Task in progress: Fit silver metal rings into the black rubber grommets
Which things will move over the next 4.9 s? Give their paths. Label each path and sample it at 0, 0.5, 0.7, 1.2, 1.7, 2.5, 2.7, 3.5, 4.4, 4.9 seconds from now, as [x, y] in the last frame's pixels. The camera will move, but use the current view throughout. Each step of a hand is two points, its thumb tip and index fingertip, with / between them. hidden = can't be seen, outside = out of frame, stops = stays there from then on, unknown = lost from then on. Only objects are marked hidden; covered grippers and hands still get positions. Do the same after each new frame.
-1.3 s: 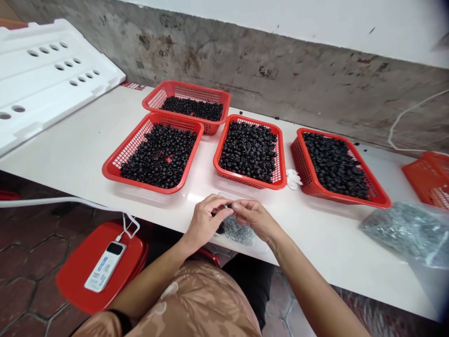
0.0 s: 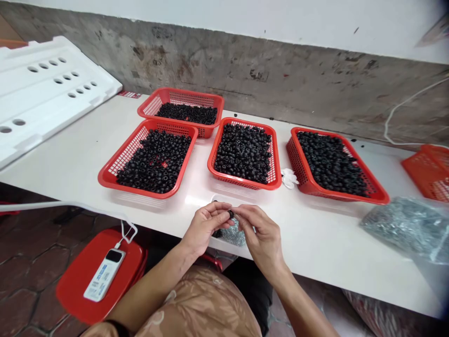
black rubber grommet: [231, 214] [230, 215] [229, 212] [224, 208] [215, 207] [216, 207] [223, 205] stops
left hand: [232, 213]/[231, 208] [229, 216]/[232, 203] [228, 214]/[230, 201] [225, 210]/[226, 203] [214, 208]/[214, 205] [212, 207]/[212, 205] [215, 209]/[215, 206] [225, 214]/[226, 215] [225, 215]/[227, 204] [222, 219]/[220, 199]
right hand: [241, 215]/[230, 209] [239, 214]/[234, 201] [240, 219]/[229, 205] [240, 211]/[240, 196] [226, 209]/[221, 210] [221, 206]/[221, 205] [224, 209]/[223, 203] [227, 218]/[217, 210] [235, 214]/[229, 211] [232, 218]/[226, 217]

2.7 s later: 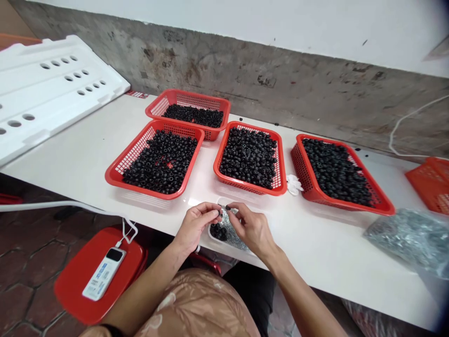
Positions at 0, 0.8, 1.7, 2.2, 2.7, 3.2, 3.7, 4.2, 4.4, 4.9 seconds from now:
left hand: [221, 212]/[221, 209] [232, 218]/[232, 219] [232, 219]/[233, 208] [228, 222]/[227, 202] [225, 220]/[228, 203] [224, 221]/[229, 204] [225, 222]/[232, 209] [232, 219]/[222, 205] [233, 218]/[224, 206] [232, 220]/[233, 223]
right hand: [230, 212]/[228, 207] [234, 221]/[223, 213] [242, 218]/[235, 215] [238, 222]/[232, 221] [238, 220]/[233, 221] [237, 220]/[231, 223] [235, 220]/[231, 222] [232, 222]/[227, 210] [232, 219]/[229, 208] [228, 223]/[228, 208]

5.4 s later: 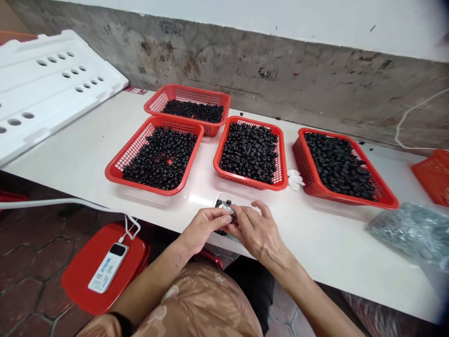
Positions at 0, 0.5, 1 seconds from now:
black rubber grommet: [233, 218] [238, 221] [243, 224]
left hand: [234, 218]/[238, 223] [242, 222]/[244, 221] [244, 222]/[250, 228]
right hand: [231, 220]/[228, 208] [233, 228]/[229, 213] [240, 227]/[235, 214]

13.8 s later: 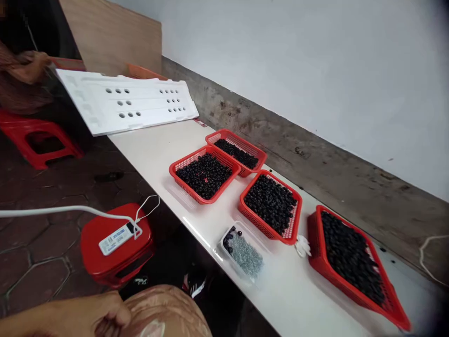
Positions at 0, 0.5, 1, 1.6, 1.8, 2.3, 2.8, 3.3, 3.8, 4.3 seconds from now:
black rubber grommet: hidden hidden hidden hidden hidden hidden [234, 245] [216, 239] [215, 237] [220, 243]

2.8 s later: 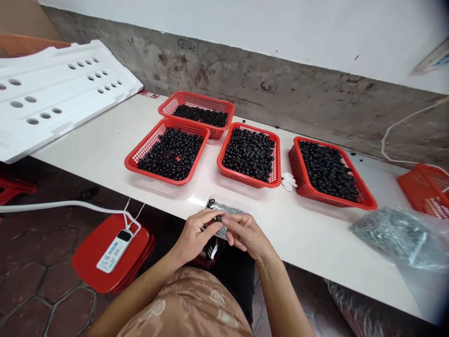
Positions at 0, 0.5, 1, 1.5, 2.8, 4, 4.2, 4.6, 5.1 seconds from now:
black rubber grommet: [218, 218] [202, 218] [201, 217] [207, 221] [211, 223] [206, 223] [212, 220] [213, 222] [214, 224]
left hand: [220, 223]/[225, 215] [204, 221]/[209, 216] [202, 220]/[208, 215] [211, 224]/[213, 217] [215, 224]/[211, 222] [207, 219]/[208, 220] [211, 222]/[215, 221] [215, 226]/[218, 224] [215, 227]/[217, 224]
right hand: [223, 218]/[220, 226] [218, 220]/[214, 213] [231, 216]/[228, 213] [231, 218]/[226, 217] [218, 229]/[209, 218] [223, 214]/[218, 216] [220, 216]/[217, 216] [218, 227]/[211, 223] [219, 224]/[213, 223]

